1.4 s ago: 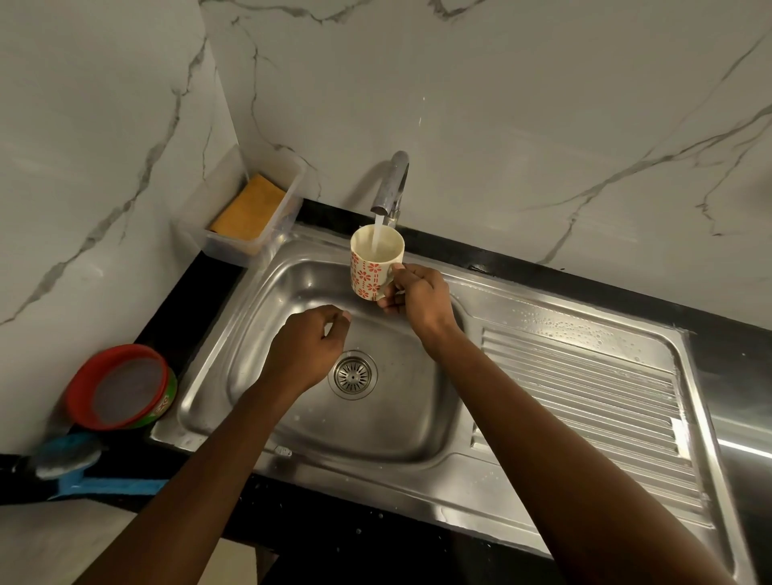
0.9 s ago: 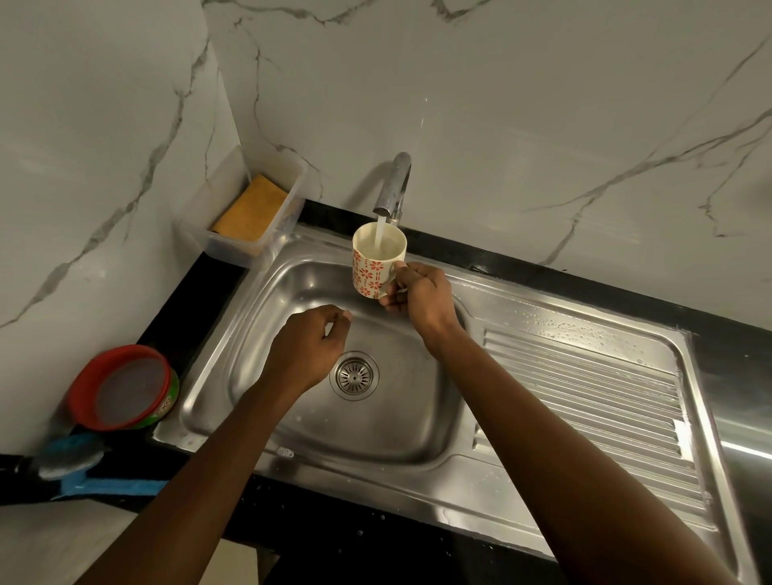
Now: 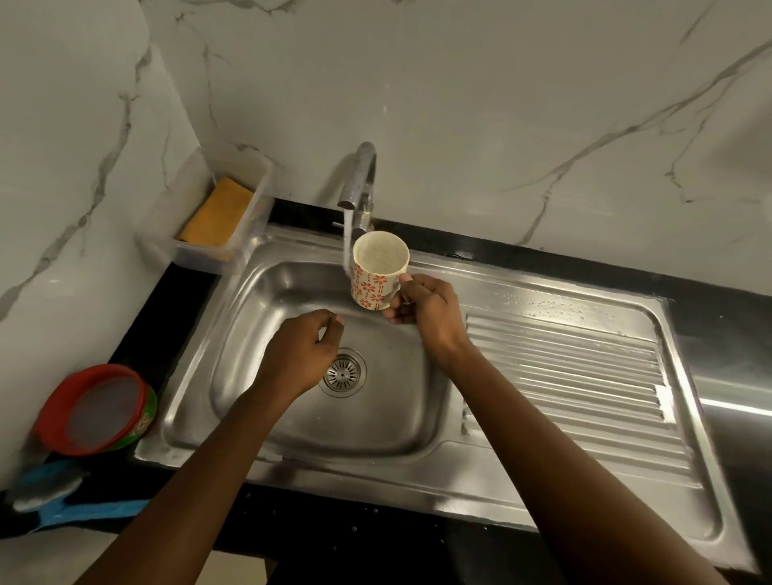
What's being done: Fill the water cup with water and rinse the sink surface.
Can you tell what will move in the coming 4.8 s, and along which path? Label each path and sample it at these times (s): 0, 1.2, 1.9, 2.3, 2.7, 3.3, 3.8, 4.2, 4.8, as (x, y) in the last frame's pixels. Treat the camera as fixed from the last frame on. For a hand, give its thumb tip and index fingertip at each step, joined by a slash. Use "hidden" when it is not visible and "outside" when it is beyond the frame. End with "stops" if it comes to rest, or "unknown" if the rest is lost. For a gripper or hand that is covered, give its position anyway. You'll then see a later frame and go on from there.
cream mug with red flowers: (379, 270) (698, 380) (710, 355) (707, 328) (683, 312) (676, 314) (635, 306) (677, 321) (613, 311)
left hand: (340, 316)/(340, 331) (642, 398)/(642, 361) (658, 380)/(654, 344) (668, 360)/(658, 321) (650, 344)/(628, 315) (635, 340)/(615, 310) (574, 322)/(542, 295) (629, 340)/(610, 310) (536, 321)/(506, 296)
right hand: (408, 280)/(392, 301) (728, 378)/(715, 399) (739, 346)/(737, 373) (752, 324)/(739, 348) (709, 301)/(707, 320) (704, 299)/(706, 320) (663, 293)/(667, 315) (710, 308)/(708, 331) (632, 298)/(632, 317)

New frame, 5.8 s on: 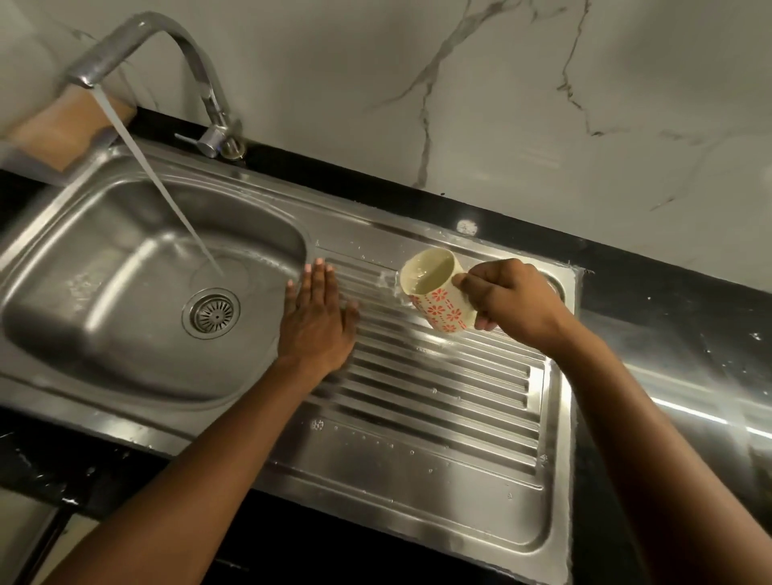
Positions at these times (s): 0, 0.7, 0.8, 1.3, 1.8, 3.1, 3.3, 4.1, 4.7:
cream mug with red flowers: (438, 291) (524, 372) (502, 363) (543, 325) (584, 260) (573, 261) (527, 246) (410, 226) (369, 207)
left hand: (352, 298)/(327, 265) (466, 391)/(459, 341) (436, 378)/(426, 331) (472, 349)/(459, 303) (548, 304)/(540, 271) (516, 291)/(513, 256) (475, 279)/(467, 242) (386, 253)/(375, 217) (297, 219)/(280, 186)
right hand: (460, 277)/(458, 302) (539, 360)/(547, 385) (518, 353)/(525, 376) (588, 316)/(588, 352) (607, 245)/(610, 269) (584, 243)/(591, 260) (549, 224)/(554, 247) (415, 201)/(420, 216) (378, 182)/(381, 201)

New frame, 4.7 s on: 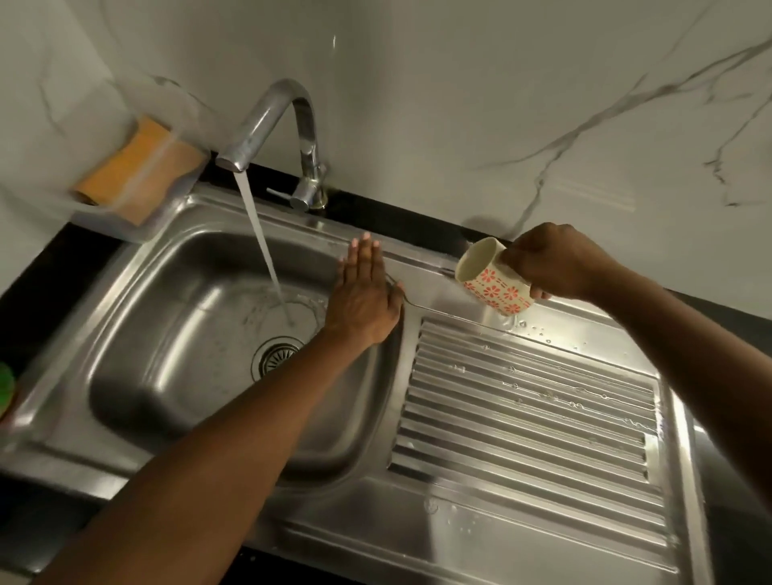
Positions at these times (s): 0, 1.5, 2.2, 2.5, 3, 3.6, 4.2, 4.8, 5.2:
cream mug with red flowers: (493, 276) (406, 359) (330, 259) (319, 331) (160, 233) (212, 284) (237, 254) (227, 232) (227, 226)
left hand: (398, 279)/(374, 242) (246, 351)/(254, 331) (242, 280)/(257, 224) (213, 292)/(211, 227) (211, 271)/(196, 212) (186, 287)/(189, 220) (202, 280)/(213, 253) (189, 265)/(201, 255) (187, 261)/(200, 256)
right hand: (507, 253)/(506, 270) (433, 337)/(426, 361) (342, 244)/(347, 259) (327, 312)/(331, 327) (174, 212)/(181, 236) (227, 285)/(223, 295) (256, 277)/(233, 299) (251, 258)/(224, 276) (254, 252)/(225, 271)

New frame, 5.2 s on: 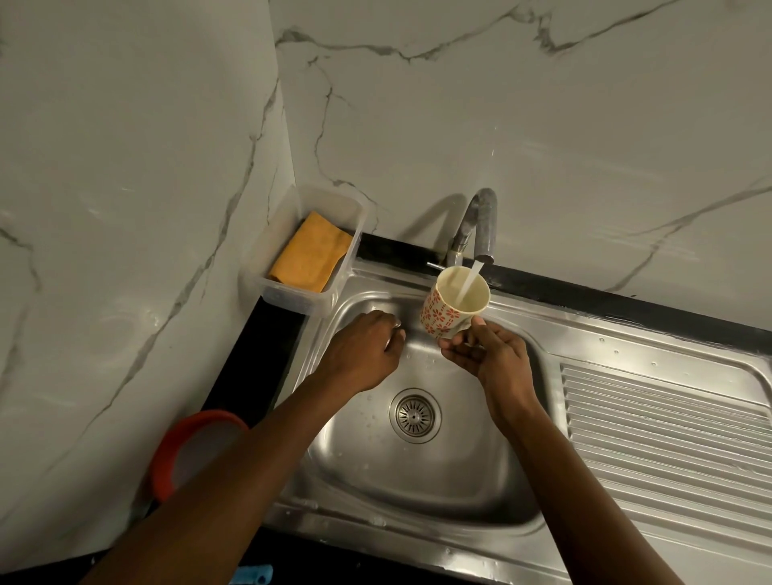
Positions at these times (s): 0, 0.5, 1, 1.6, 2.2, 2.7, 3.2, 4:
cream mug with red flowers: (455, 302) (457, 300) (461, 294) (448, 331) (366, 319) (378, 332) (379, 381) (388, 420)
left hand: (399, 330)/(396, 324) (400, 330)/(395, 326) (400, 330)/(395, 326) (378, 349)/(375, 322) (347, 363)/(349, 313) (339, 380)/(342, 328) (334, 426)/(330, 369) (339, 475)/(317, 425)
right hand: (477, 321)/(458, 338) (481, 317)/(463, 336) (488, 309)/(467, 331) (469, 347)/(453, 365) (381, 315)/(376, 328) (390, 323)/(387, 339) (392, 367)/(395, 386) (402, 405)/(408, 431)

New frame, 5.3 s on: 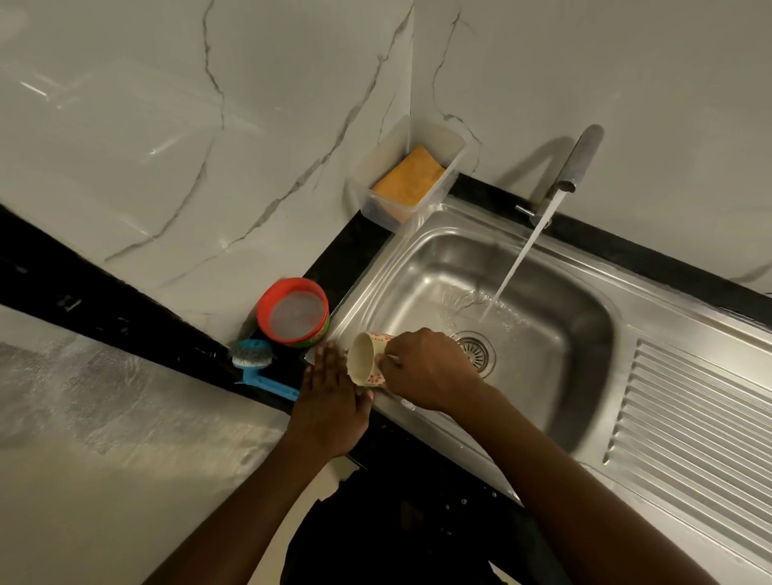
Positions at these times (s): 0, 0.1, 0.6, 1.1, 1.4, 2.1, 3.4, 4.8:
cream mug with red flowers: (370, 359) (381, 366) (466, 396) (484, 426) (574, 465) (472, 432) (660, 491) (538, 242)
left hand: (370, 390)/(340, 349) (376, 394)/(349, 352) (417, 429)/(403, 382) (452, 472)/(440, 413) (437, 471)/(419, 414) (442, 451)/(418, 399) (553, 511)/(552, 464) (474, 300)/(474, 292)
right hand: (382, 351)/(396, 361) (394, 358)/(406, 370) (475, 389)/(485, 397) (500, 423)/(509, 433) (592, 460)/(594, 480) (486, 427)/(493, 436) (684, 496)/(702, 530) (562, 253)/(540, 263)

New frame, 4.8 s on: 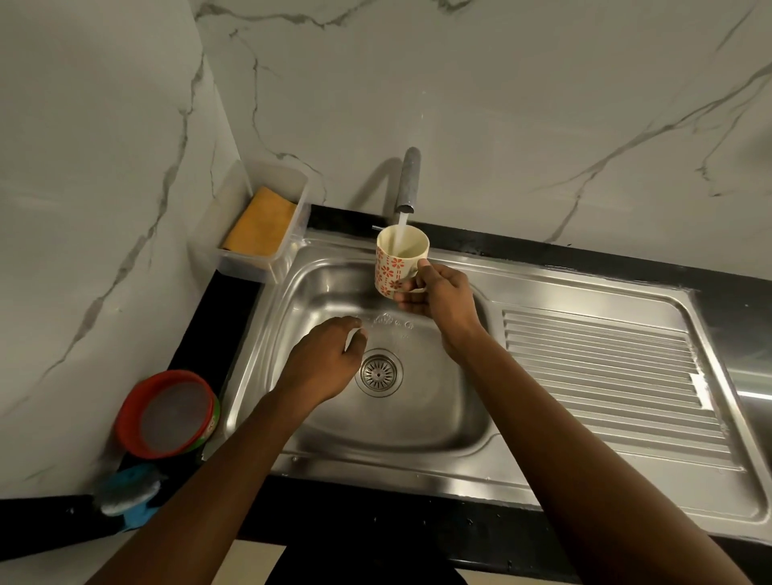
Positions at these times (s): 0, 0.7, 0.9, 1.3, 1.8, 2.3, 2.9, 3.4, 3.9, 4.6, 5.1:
cream mug with red flowers: (401, 261) (400, 255) (402, 255) (401, 253) (400, 248) (399, 248) (396, 248) (366, 322) (357, 396) (421, 366) (444, 386)
left hand: (363, 330)/(361, 321) (359, 328)/(360, 323) (361, 326)/(359, 319) (358, 325)/(356, 314) (354, 323)/(355, 314) (350, 322)/(351, 313) (345, 322)/(351, 320) (301, 387)/(302, 372) (287, 403)/(287, 392) (343, 389)/(344, 380) (346, 391)/(349, 386)
right hand: (423, 265)/(408, 279) (424, 260)/(408, 276) (425, 261)/(408, 275) (425, 259)/(410, 277) (424, 254)/(408, 270) (424, 253)/(409, 269) (423, 255)/(406, 275) (381, 324)/(371, 333) (375, 384)/(377, 400) (426, 376)/(417, 377) (446, 396)/(443, 385)

